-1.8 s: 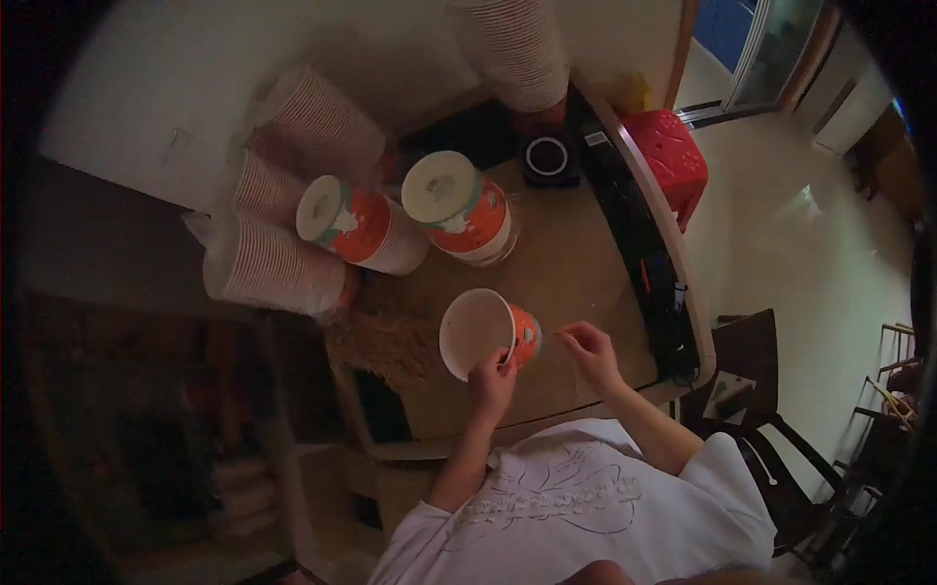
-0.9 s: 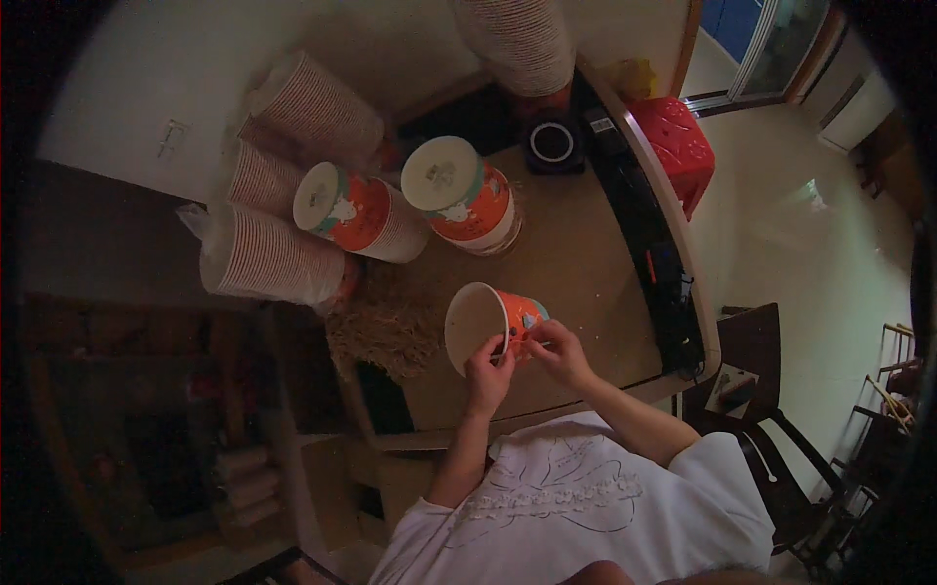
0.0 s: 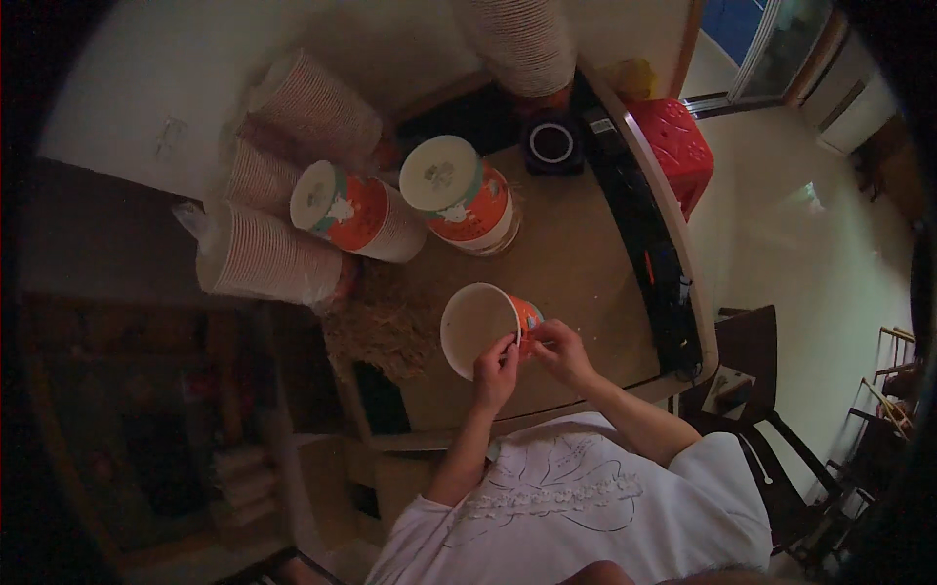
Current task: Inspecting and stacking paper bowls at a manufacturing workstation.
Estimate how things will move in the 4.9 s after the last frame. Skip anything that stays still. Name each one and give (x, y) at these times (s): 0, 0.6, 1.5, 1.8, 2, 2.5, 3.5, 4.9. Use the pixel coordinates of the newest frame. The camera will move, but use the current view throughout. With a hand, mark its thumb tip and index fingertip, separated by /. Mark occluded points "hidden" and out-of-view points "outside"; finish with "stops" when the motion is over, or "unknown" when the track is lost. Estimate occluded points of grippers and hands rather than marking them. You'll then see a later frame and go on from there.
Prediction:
orange and white paper bowl: (486, 331) (489, 337) (492, 334) (494, 333) (492, 333) (511, 326) (534, 307) (505, 333)
piece of jute twine: (529, 341) (537, 337) (545, 341) (549, 343) (548, 341) (555, 343) (569, 318) (549, 344)
left hand: (514, 349)/(513, 336) (527, 340)/(524, 334) (520, 345)/(516, 340) (528, 344)/(526, 331) (529, 339)/(527, 330) (553, 326)/(556, 333) (565, 318)/(562, 319) (537, 334)/(544, 340)
right hand: (534, 345)/(532, 338) (540, 337)/(539, 335) (547, 343)/(548, 344) (550, 345)/(549, 343) (553, 342)/(553, 340) (551, 350)/(546, 351) (569, 336)/(565, 332) (560, 341)/(556, 338)

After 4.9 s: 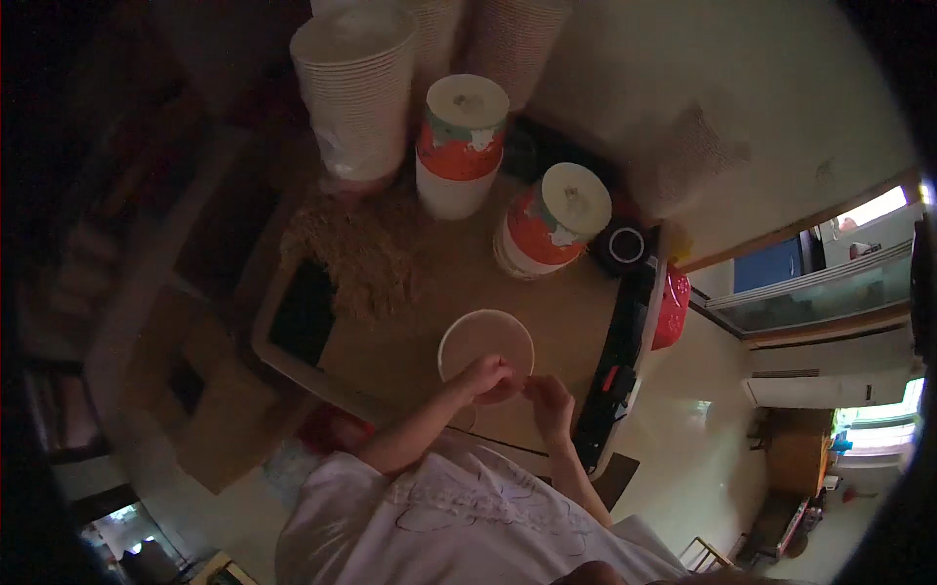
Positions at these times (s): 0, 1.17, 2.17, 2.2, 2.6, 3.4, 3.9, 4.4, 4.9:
right hand: (532, 389)/(531, 385) (530, 395)/(533, 394) (511, 395)/(512, 388) (510, 395)/(511, 388) (529, 387)/(533, 383) (526, 378)/(520, 379) stops

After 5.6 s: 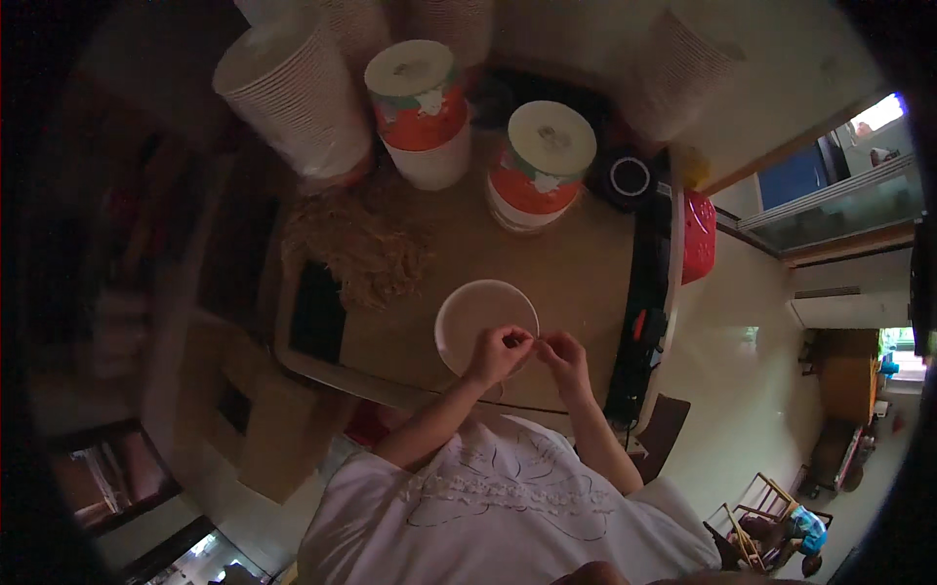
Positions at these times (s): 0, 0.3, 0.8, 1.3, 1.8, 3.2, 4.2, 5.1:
piece of jute twine: (536, 339) (533, 342) (528, 343) (532, 342) (530, 344) (515, 346) stops
left hand: (530, 340)/(527, 338) (525, 342)/(524, 341) (520, 341)/(519, 339) (526, 345)/(525, 342) (524, 346)/(524, 341) (505, 344)/(505, 344) (510, 345)/(513, 340) (505, 343)/(504, 343)
right hand: (543, 343)/(541, 342) (540, 344)/(538, 344) (535, 346)/(535, 340) (539, 344)/(536, 342) (539, 345)/(533, 346) (525, 354)/(526, 344) stops

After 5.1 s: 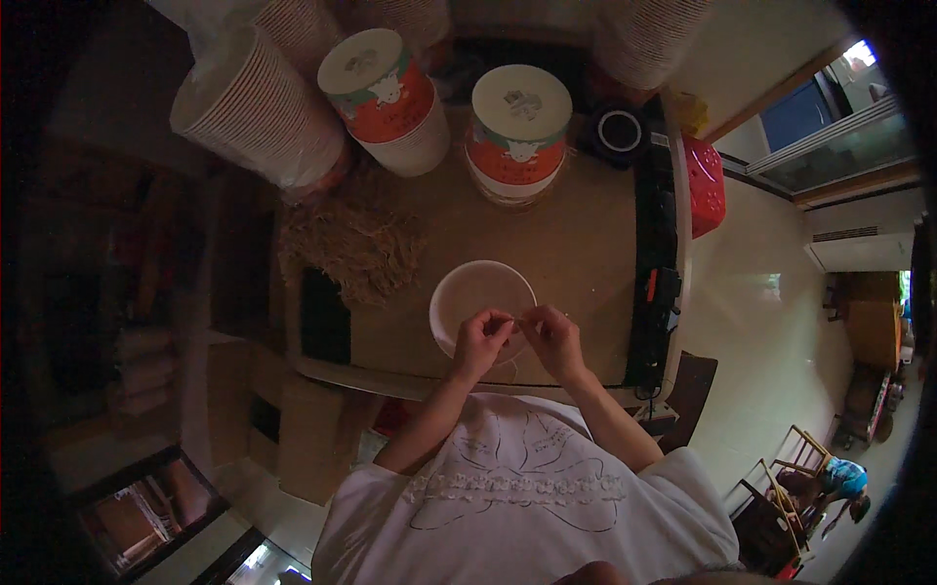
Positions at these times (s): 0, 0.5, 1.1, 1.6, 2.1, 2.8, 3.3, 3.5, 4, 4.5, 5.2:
orange and white paper bowl: (483, 309) (483, 309) (483, 309) (483, 309) (483, 309) (494, 283) (495, 284) (495, 284) (495, 284) (508, 279) (526, 277)
piece of jute twine: (517, 325) (515, 327) (513, 319) (515, 318) (535, 338) (526, 342) (523, 346) (524, 344) (528, 345) (523, 359) (522, 361)
left hand: (509, 323)/(509, 323) (506, 323)/(505, 322) (506, 313)/(502, 315) (509, 314)/(507, 310) (530, 346)/(525, 343) (510, 343)/(516, 342) (525, 352)/(530, 354) (526, 353)/(529, 355) (528, 351)/(530, 353) (514, 333)/(515, 336) (513, 337)/(518, 339)
right hand: (528, 329)/(526, 319) (527, 328)/(527, 325) (521, 327)/(522, 322) (524, 321)/(526, 319) (547, 333)/(544, 334) (540, 348)/(533, 350) (530, 367)/(525, 370) (533, 365)/(529, 368) (539, 371)/(537, 370) (535, 388)/(534, 390) (531, 388)/(530, 388)

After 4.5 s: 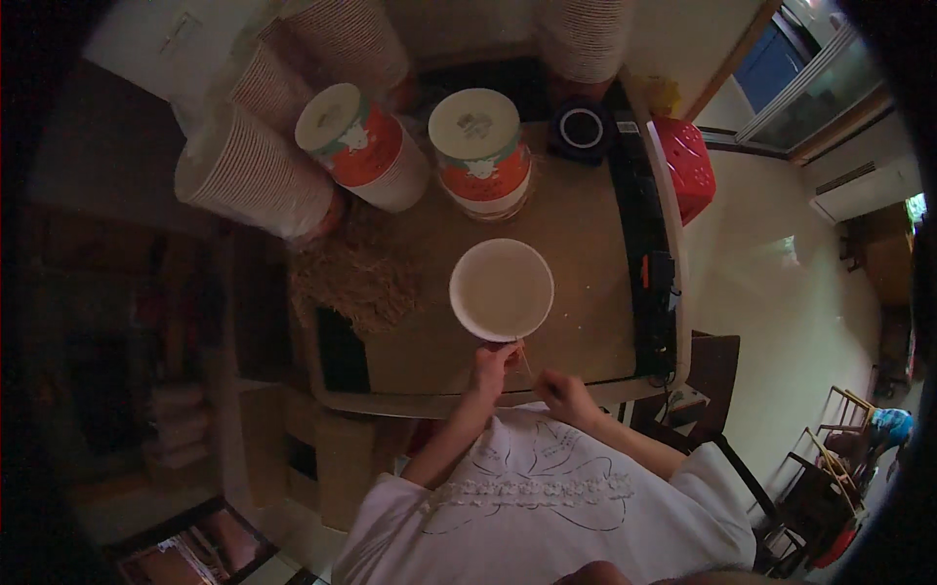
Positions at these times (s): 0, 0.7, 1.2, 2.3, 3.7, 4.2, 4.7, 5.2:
orange and white paper bowl: (501, 291) (516, 286) (517, 287) (525, 285) (545, 278) (545, 278) (544, 279) (538, 289)
piece of jute twine: (527, 364) (526, 366) (526, 366) (532, 354) (534, 340) (535, 342) (537, 342) (525, 345)
left hand: (515, 342)/(517, 344) (514, 345)/(520, 346) (514, 347)/(520, 346) (524, 341)/(524, 337) (519, 334)/(513, 328) (532, 331)/(534, 332) (533, 331)/(535, 332) (515, 339)/(514, 337)
right hand: (542, 390)/(542, 392) (538, 391)/(537, 391) (535, 393)/(536, 393) (545, 357)/(543, 358) (547, 349)/(545, 346) (544, 361)/(538, 357) (541, 358)/(541, 359) (555, 367)/(550, 367)

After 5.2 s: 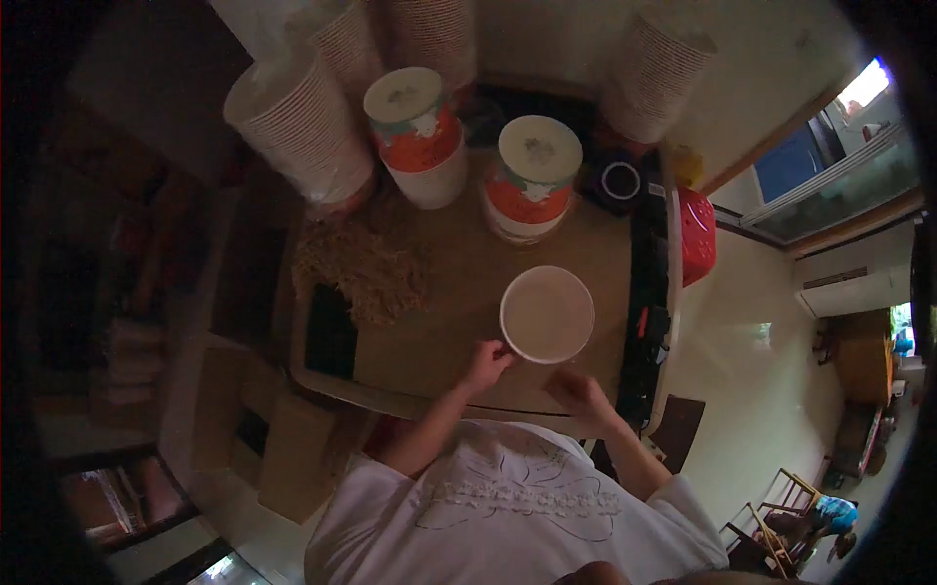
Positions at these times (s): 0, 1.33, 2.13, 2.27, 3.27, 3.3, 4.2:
orange and white paper bowl: (546, 314) (492, 327) (499, 325) (499, 325) (499, 325) (499, 325) (491, 305)
piece of jute twine: (521, 364) hidden (570, 356) (561, 353) (542, 364) (541, 365) (516, 329)
left hand: (513, 357)/(512, 355) (451, 300)/(451, 297) (547, 375)/(553, 358) (552, 374)/(559, 358) (546, 371)/(541, 369) (544, 371)/(539, 369) (494, 336)/(497, 323)
right hand: (551, 390)/(546, 389) (612, 378)/(611, 385) (577, 371)/(579, 357) (568, 382)/(571, 349) (544, 388)/(556, 355) (544, 387)/(555, 357) (527, 333)/(527, 330)

